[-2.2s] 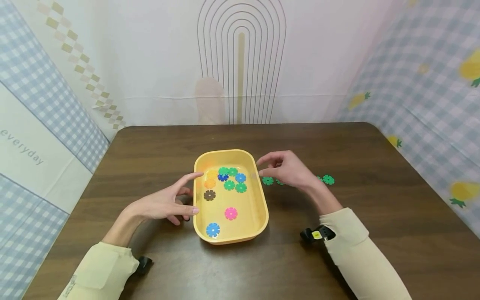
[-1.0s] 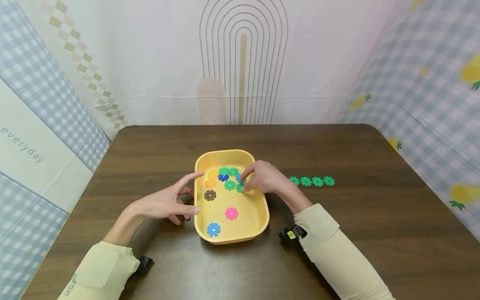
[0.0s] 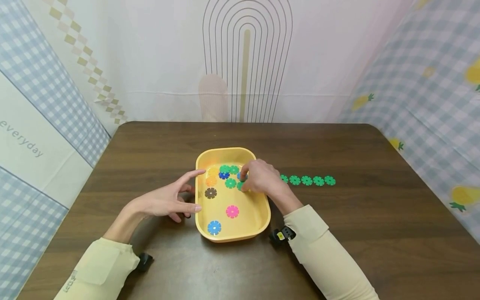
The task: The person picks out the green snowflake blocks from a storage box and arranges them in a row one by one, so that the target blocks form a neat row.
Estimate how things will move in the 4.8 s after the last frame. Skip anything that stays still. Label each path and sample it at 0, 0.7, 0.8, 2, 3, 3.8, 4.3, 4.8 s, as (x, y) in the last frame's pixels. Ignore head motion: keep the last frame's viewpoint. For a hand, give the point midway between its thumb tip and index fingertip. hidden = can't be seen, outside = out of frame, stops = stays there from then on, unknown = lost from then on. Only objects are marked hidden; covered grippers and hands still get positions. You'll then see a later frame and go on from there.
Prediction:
green snowflake block: (241, 186) (243, 188) (243, 188) (245, 180) (269, 165) (289, 165) (305, 165) (319, 165)
right hand: (243, 186) (247, 189) (248, 189) (251, 178) (274, 163) (292, 166) (307, 165) (321, 165)

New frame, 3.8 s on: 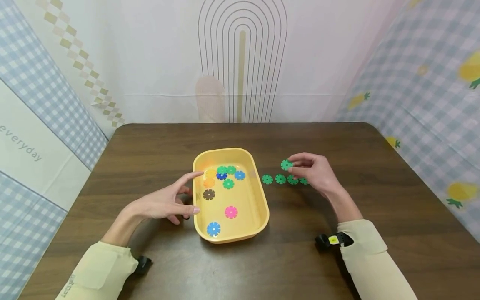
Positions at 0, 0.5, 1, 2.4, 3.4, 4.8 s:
green snowflake block: (287, 165) (302, 164) (316, 164) (339, 178) stops
right hand: (289, 165) (305, 165) (318, 164) (342, 177) (341, 167) (234, 171)

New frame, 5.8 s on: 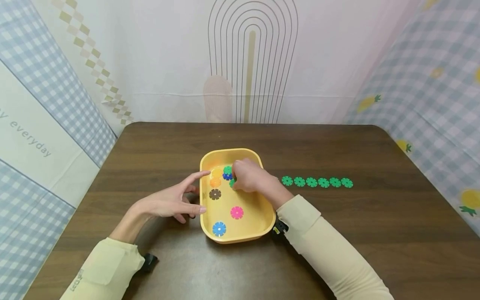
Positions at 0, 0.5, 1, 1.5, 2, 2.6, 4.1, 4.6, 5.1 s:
green snowflake block: (233, 183) (231, 183) (226, 178) (228, 175) (240, 170) (270, 165) (360, 176) (360, 181) (359, 182)
right hand: (235, 186) (233, 184) (227, 181) (229, 175) (243, 171) (272, 165) (362, 177) (363, 180) (363, 181)

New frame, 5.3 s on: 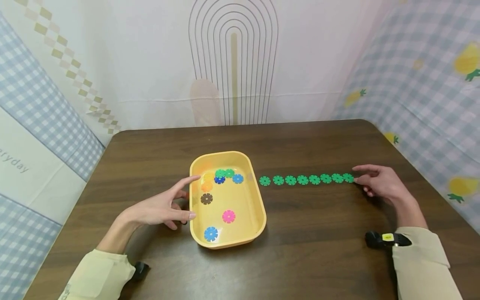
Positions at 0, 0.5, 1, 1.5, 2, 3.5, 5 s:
right hand: (354, 173) (330, 148) (255, 150) (221, 163) (219, 172) (219, 176) (220, 168)

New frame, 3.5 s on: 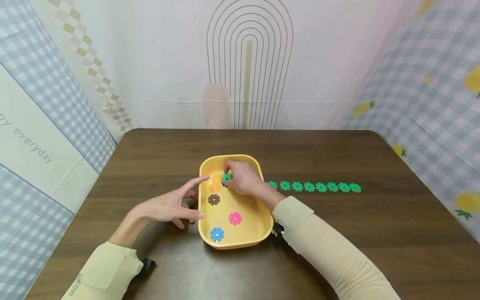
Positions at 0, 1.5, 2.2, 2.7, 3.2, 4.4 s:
green snowflake block: (227, 178) (228, 168) (252, 173) (277, 173) (296, 174) (339, 177)
right hand: (227, 178) (230, 170) (254, 174) (279, 174) (298, 175) (340, 177)

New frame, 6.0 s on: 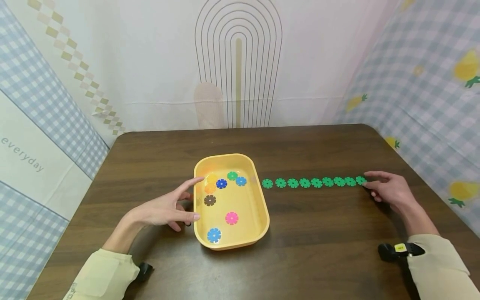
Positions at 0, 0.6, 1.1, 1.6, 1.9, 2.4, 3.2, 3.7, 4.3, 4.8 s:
right hand: (365, 178) (333, 150) (266, 150) (233, 160) (232, 162) (236, 166) (234, 174) (234, 177) (236, 179) (239, 181)

